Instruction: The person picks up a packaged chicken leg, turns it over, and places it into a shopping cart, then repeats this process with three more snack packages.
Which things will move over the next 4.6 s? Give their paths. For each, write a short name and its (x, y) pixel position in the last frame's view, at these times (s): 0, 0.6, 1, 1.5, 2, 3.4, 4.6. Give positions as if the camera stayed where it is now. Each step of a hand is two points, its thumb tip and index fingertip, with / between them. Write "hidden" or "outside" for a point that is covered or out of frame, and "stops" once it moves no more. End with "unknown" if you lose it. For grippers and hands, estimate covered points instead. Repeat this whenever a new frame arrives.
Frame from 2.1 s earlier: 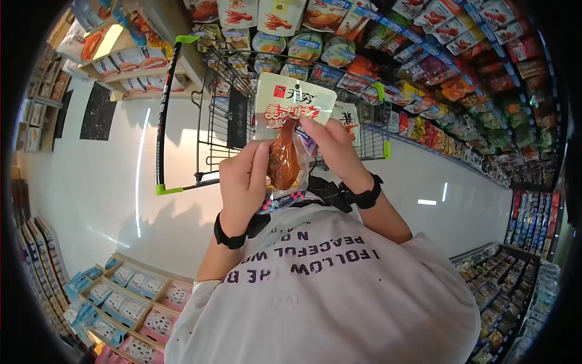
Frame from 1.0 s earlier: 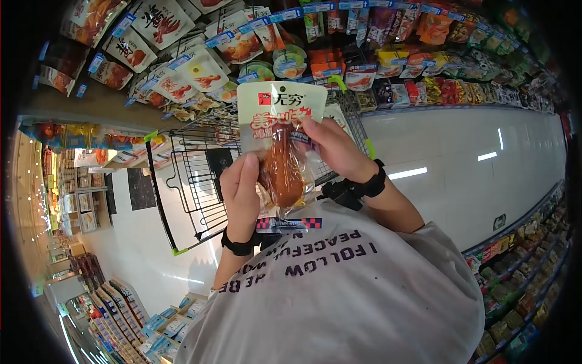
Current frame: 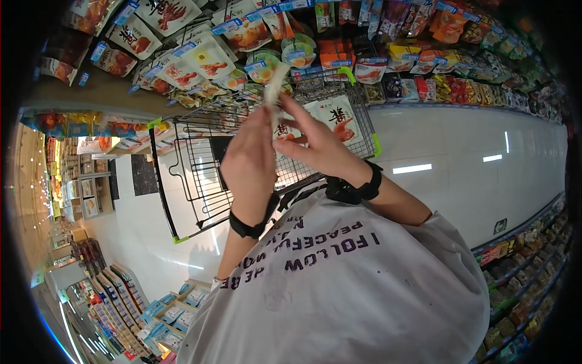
vacuum-packed chicken leg: (273, 114) (300, 155) (296, 153) (307, 143) (305, 152) (224, 135) (261, 171)
left hand: (266, 130)/(262, 113) (265, 144)/(277, 130) (267, 140)/(281, 145) (292, 155)/(296, 151) (294, 168)/(295, 165) (231, 151)/(229, 156) (241, 167)/(247, 168)
right hand: (280, 140)/(286, 97) (305, 108)/(286, 120) (297, 125)/(291, 129) (319, 101)/(303, 103) (324, 102)/(301, 106) (262, 141)/(257, 125) (260, 168)/(264, 168)

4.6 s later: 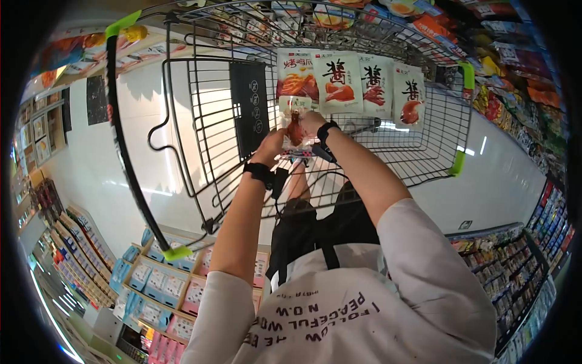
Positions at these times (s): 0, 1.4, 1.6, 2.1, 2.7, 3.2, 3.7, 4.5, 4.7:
vacuum-packed chicken leg: (295, 127) (350, 148) stops
black, red and white duck feet snack pouch: hidden hidden hidden hidden hidden hidden hidden (526, 249) (514, 270)
left hand: (288, 130)/(287, 127) (227, 164)/(196, 157) (270, 161)/(238, 149) (291, 163)/(249, 152) (482, 72)/(457, 38) unknown
right hand: (298, 125)/(301, 125) (438, 184)/(437, 178) (447, 189)/(447, 181) (459, 192)/(458, 189) (529, 126)/(526, 125) unknown

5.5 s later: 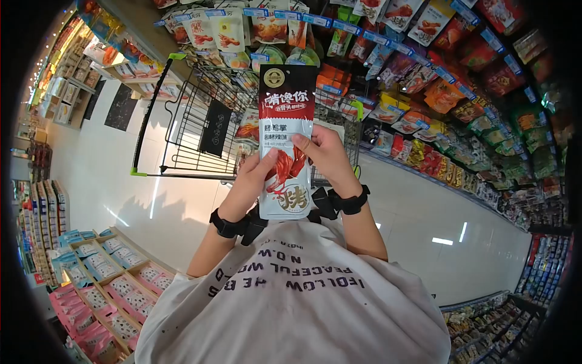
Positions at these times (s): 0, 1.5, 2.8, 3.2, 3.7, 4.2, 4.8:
black, red and white duck feet snack pouch: (286, 142) (209, 138) (287, 143) (315, 143) (316, 146) (309, 130) (282, 160)
left hand: (272, 150)/(284, 155) (187, 109)/(201, 112) (266, 121)/(283, 122) (294, 141)/(302, 146) (293, 146)/(303, 150) (299, 151)/(304, 140) (270, 155)/(282, 158)
right hand: (295, 134)/(290, 136) (213, 114)/(216, 133) (310, 140)/(292, 147) (336, 143)/(320, 148) (337, 154)/(321, 164) (305, 170)/(312, 176) (309, 142)/(301, 152)

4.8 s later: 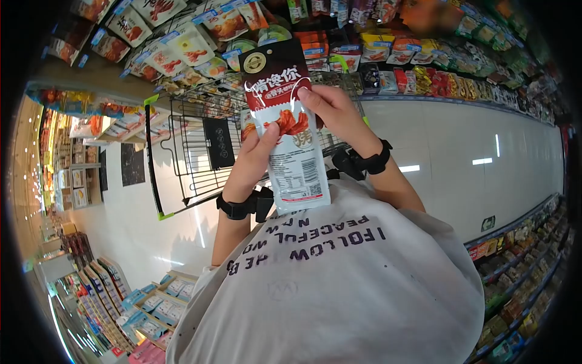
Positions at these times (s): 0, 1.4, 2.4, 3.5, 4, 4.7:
black, red and white duck feet snack pouch: (286, 126) (275, 125) (270, 125) (272, 110) (259, 111) (234, 123)
left hand: (270, 124)/(285, 125) (249, 132)/(268, 131) (241, 116)/(259, 112) (257, 118)/(250, 106) (247, 123)/(251, 112) (235, 135)/(233, 129)
right hand: (301, 93)/(300, 108) (290, 119)/(295, 132) (284, 110)/(285, 131) (281, 100)/(283, 119) (278, 100)/(274, 117) (243, 136)/(246, 128)

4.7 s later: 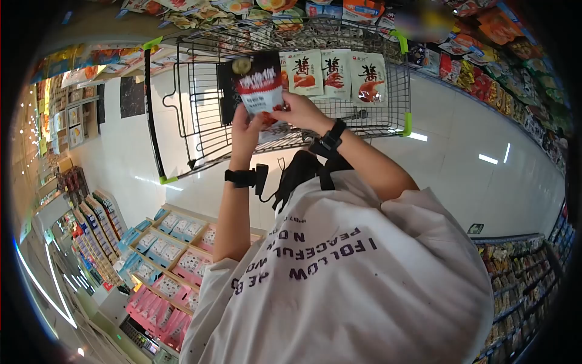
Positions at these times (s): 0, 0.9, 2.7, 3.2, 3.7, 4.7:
black, red and white duck feet snack pouch: (260, 93) (290, 101) (294, 105) stops
left hand: (261, 113)/(259, 103) (286, 113)/(288, 112) unknown
right hand: (272, 116)/(275, 103) (303, 118)/(309, 115) unknown

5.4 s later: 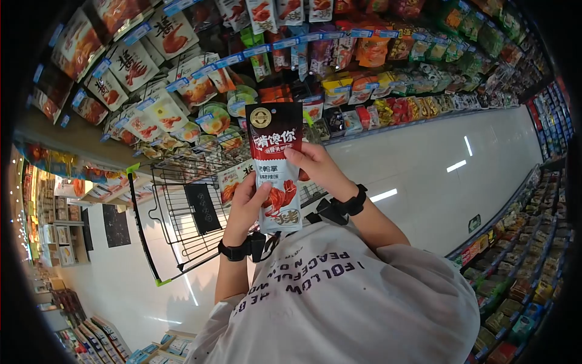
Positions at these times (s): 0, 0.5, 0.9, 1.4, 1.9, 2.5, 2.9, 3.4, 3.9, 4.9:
black, red and white duck feet snack pouch: (277, 167) (343, 148) (346, 146) (333, 154) (337, 156) (334, 158) (325, 160) (329, 164) (316, 171) (215, 200)
left hand: (269, 183)/(271, 174) (263, 233)/(261, 231) (271, 278)/(272, 275) (283, 279)/(283, 276) (283, 280)/(283, 278) (282, 275)/(282, 273) (276, 263)/(275, 262) (313, 170)/(315, 175) (294, 175)/(301, 182) (197, 205)/(205, 209)
right hand: (287, 152)/(280, 155) (360, 125)/(346, 135) (364, 123)/(353, 133) (347, 128)/(336, 136) (352, 132)/(341, 142) (348, 133)/(337, 143) (335, 131)/(326, 143) (340, 135)/(330, 147) (330, 153)/(326, 164) (223, 200)/(233, 204)

